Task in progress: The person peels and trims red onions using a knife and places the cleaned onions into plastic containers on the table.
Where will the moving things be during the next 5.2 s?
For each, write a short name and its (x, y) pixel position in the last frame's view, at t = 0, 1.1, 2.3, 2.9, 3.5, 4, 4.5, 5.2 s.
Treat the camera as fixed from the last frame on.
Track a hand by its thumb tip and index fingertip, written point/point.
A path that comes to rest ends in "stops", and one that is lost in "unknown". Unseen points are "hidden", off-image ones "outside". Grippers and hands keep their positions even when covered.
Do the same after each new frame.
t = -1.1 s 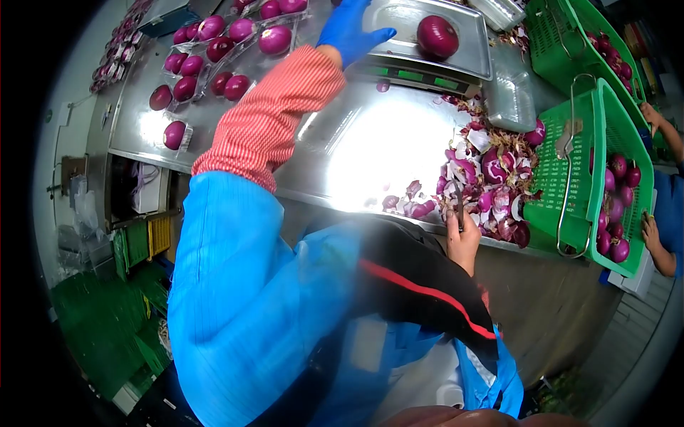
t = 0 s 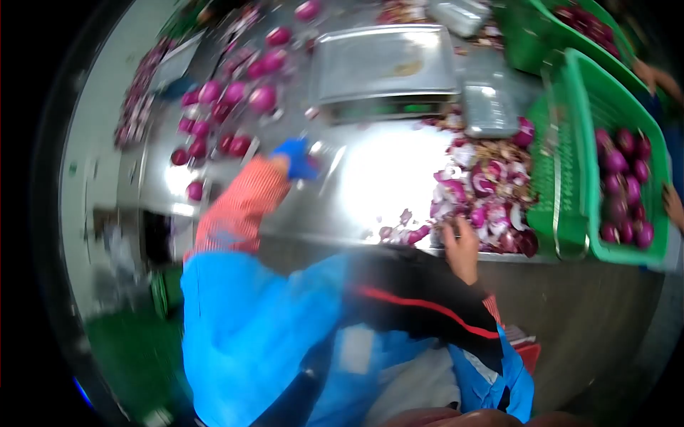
peeled red onion: (310, 164) hidden hidden (329, 184) stops
large red onion: hidden (620, 167) (659, 164) (502, 193) (474, 211) (479, 219) (464, 204) (460, 216)
small knife: (454, 225) hidden hidden (517, 224) (492, 219) (516, 198) (493, 213) (501, 215)
left hand: (318, 175)/(310, 155) (611, 176)/(625, 162) (667, 168)/(660, 148) (502, 196)/(508, 168) (478, 229)/(484, 182) (466, 246)/(500, 193) (459, 196)/(469, 181) (458, 233)/(471, 184)
right hand: (446, 227)/(450, 223) (506, 256)/(502, 238) (514, 263)/(510, 252) (518, 243)/(527, 227) (498, 230)/(509, 211) (512, 218)/(494, 212) (483, 226)/(496, 204) (502, 226)/(506, 214)

